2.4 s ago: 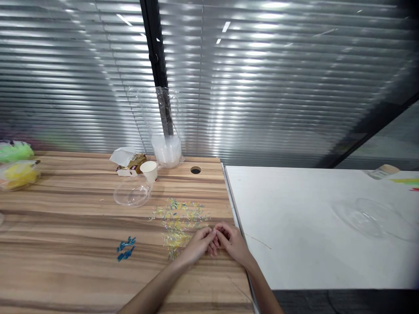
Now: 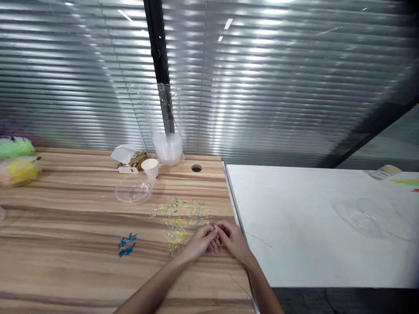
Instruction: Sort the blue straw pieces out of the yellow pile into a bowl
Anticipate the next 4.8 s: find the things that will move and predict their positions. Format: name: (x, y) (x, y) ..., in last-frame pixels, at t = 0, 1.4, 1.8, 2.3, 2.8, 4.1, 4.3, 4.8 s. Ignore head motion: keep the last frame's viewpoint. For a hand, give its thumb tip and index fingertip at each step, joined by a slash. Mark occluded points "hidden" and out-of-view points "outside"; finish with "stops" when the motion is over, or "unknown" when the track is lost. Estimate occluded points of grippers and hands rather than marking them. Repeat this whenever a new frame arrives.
left hand: (222, 228)/(217, 238) (220, 228)/(217, 237) (220, 229)/(218, 237) (218, 229)/(216, 238) (189, 205)/(190, 214) (139, 238)/(140, 234) (148, 222)/(150, 220) (176, 211)/(177, 214)

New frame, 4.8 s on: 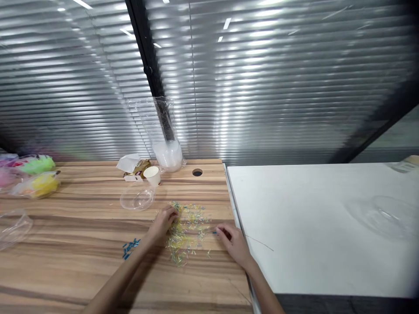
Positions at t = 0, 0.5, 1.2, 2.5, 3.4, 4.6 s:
left hand: (177, 216)/(179, 219) (177, 213)/(180, 214) (173, 239)/(174, 245) (196, 278)/(199, 282) (200, 281)/(204, 286) (127, 255)/(135, 250)
right hand: (218, 228)/(215, 232) (216, 232)/(214, 234) (217, 238)/(213, 242) (200, 289)/(199, 299) (199, 285)/(202, 293) (201, 287)/(197, 289)

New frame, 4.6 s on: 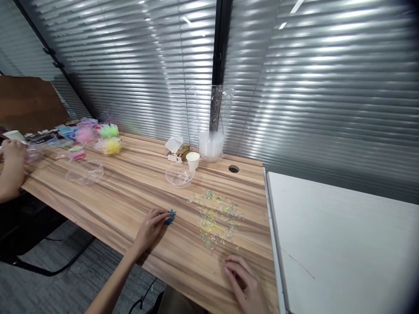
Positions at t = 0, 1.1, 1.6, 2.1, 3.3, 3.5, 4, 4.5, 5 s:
left hand: (168, 218)/(172, 216) (206, 195)/(212, 192) (207, 193)/(211, 193) unknown
right hand: (229, 271)/(224, 270) (218, 194)/(213, 194) (214, 194)/(210, 195) (215, 196)/(211, 193) (214, 196)/(212, 197) (214, 194)/(211, 196) (215, 198)/(209, 199) (212, 202)/(209, 203) (217, 201)/(209, 201)

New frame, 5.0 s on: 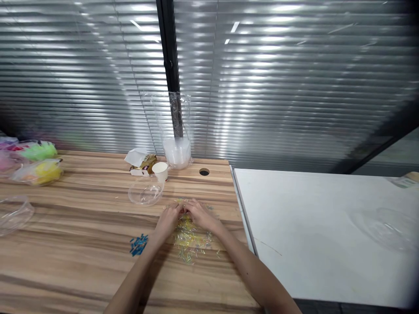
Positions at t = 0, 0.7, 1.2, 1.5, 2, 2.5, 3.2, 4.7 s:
left hand: (178, 213)/(184, 211) (180, 213)/(185, 215) (180, 200)/(179, 202) (182, 203)/(180, 202) (182, 203)/(178, 202) (186, 205)/(187, 202) (183, 204)/(184, 205) (184, 203)/(183, 204)
right hand: (192, 212)/(183, 215) (199, 197)/(192, 197) (196, 204)/(191, 208) (197, 204)/(193, 210) (199, 204)/(195, 210) (196, 200)/(191, 203) (180, 212)/(177, 213) (196, 216)/(194, 218)

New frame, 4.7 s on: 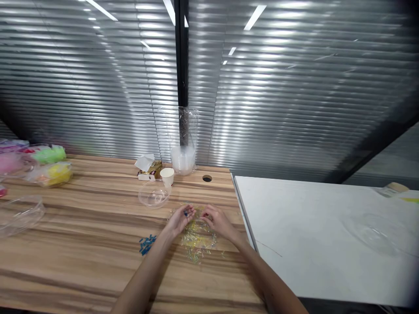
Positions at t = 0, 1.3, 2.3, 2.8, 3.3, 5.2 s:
clear plastic bowl: (155, 194) (154, 196) outside outside outside (158, 289)
pile of blue straw pieces: (147, 244) (146, 243) hidden hidden hidden (161, 308)
left hand: (191, 206)/(189, 206) (147, 225)/(149, 226) (158, 263)/(167, 245) (169, 281)/(174, 257) (171, 279)/(174, 256) outside/(77, 301)
right hand: (202, 217)/(200, 219) (184, 214)/(174, 211) outside outside outside (188, 271)/(178, 278)

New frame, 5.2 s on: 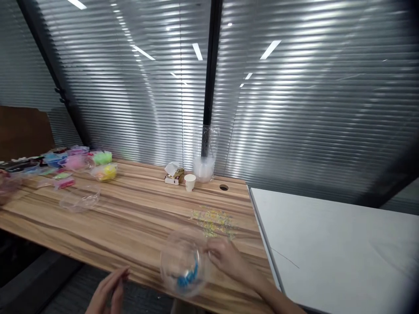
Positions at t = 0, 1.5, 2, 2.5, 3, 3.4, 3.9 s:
clear plastic bowl: (185, 263) (103, 205) (110, 200) (117, 194) stops
pile of blue straw pieces: (188, 277) (98, 209) (106, 203) (114, 197) stops
clear plastic bowl: (80, 200) (80, 200) (80, 200) (80, 200) (78, 193) (73, 197) (88, 194)
right hand: (210, 253)/(201, 257) (99, 215)/(103, 210) unknown

